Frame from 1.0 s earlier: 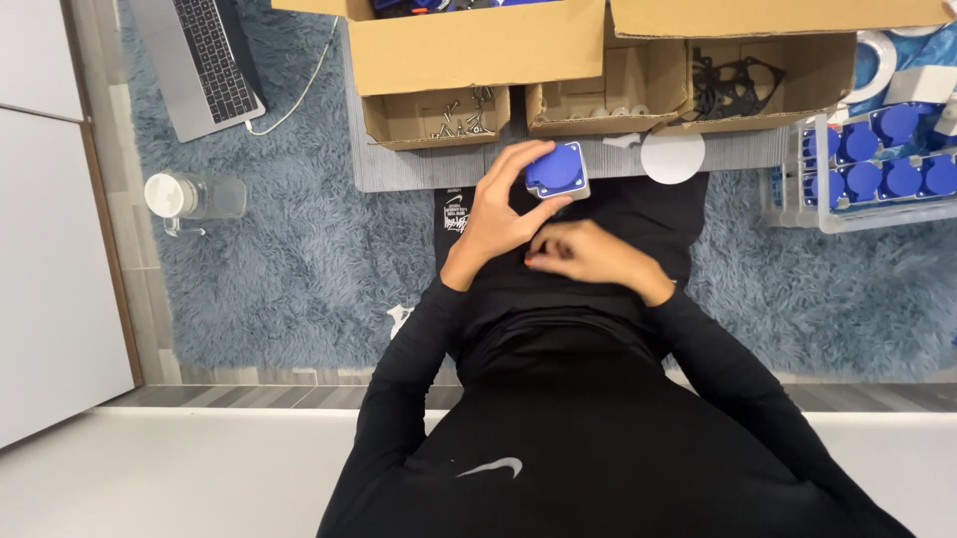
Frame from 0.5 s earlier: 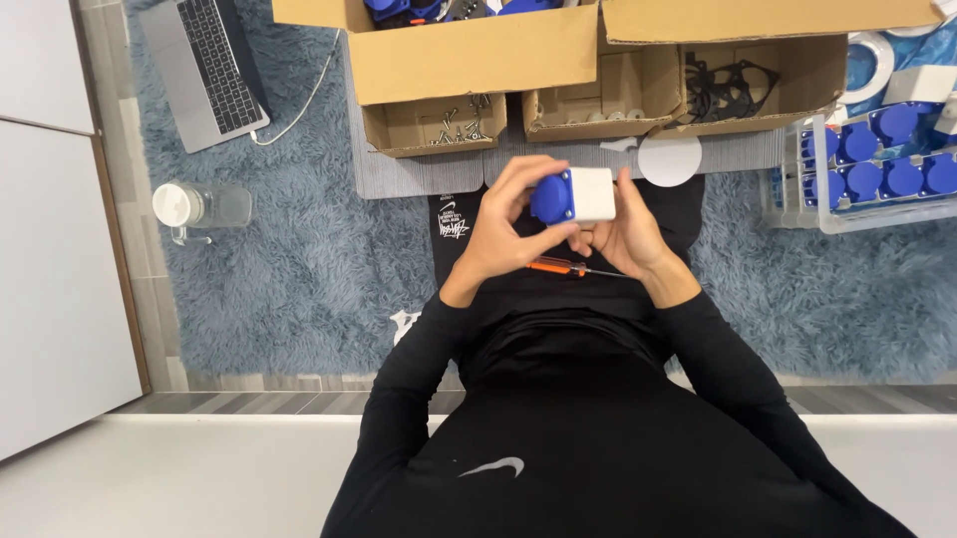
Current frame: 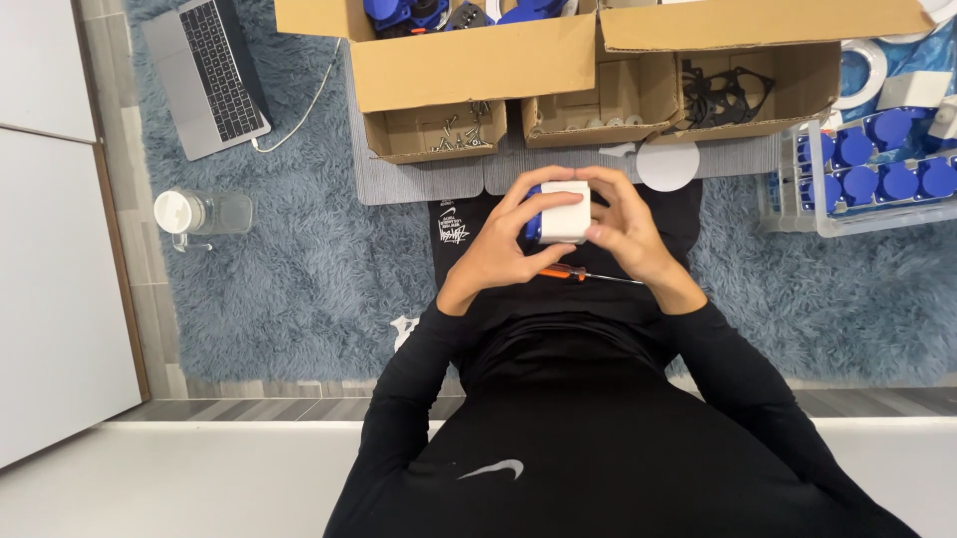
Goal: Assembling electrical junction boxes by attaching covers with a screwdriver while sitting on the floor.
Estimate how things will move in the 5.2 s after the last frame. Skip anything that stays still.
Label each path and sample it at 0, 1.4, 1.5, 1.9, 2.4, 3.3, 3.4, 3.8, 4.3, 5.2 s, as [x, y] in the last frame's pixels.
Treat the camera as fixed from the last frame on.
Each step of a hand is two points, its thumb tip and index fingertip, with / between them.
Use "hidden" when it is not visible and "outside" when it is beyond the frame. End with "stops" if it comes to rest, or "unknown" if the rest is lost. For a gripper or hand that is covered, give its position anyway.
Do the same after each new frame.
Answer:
white junction box with blue cover: [559, 212] [562, 234] [562, 236] [564, 239] [564, 242] [568, 233] [571, 228] [571, 241] [544, 233] [629, 225]
left hand: [575, 248]/[581, 195] [586, 242]/[579, 193] [580, 243]/[579, 195] [549, 237]/[561, 184] [567, 243]/[567, 206] [555, 233]/[565, 202] [578, 248]/[567, 196] [570, 255]/[602, 232] [497, 226]/[536, 205] [583, 267]/[587, 237]
right hand: [586, 231]/[581, 170] [593, 195]/[554, 183] [584, 198]/[551, 189] [553, 258]/[551, 204] [606, 239]/[551, 175] [568, 282]/[556, 210] [603, 255]/[569, 182] [601, 206]/[554, 186] [534, 253]/[530, 222] [611, 261]/[624, 192]

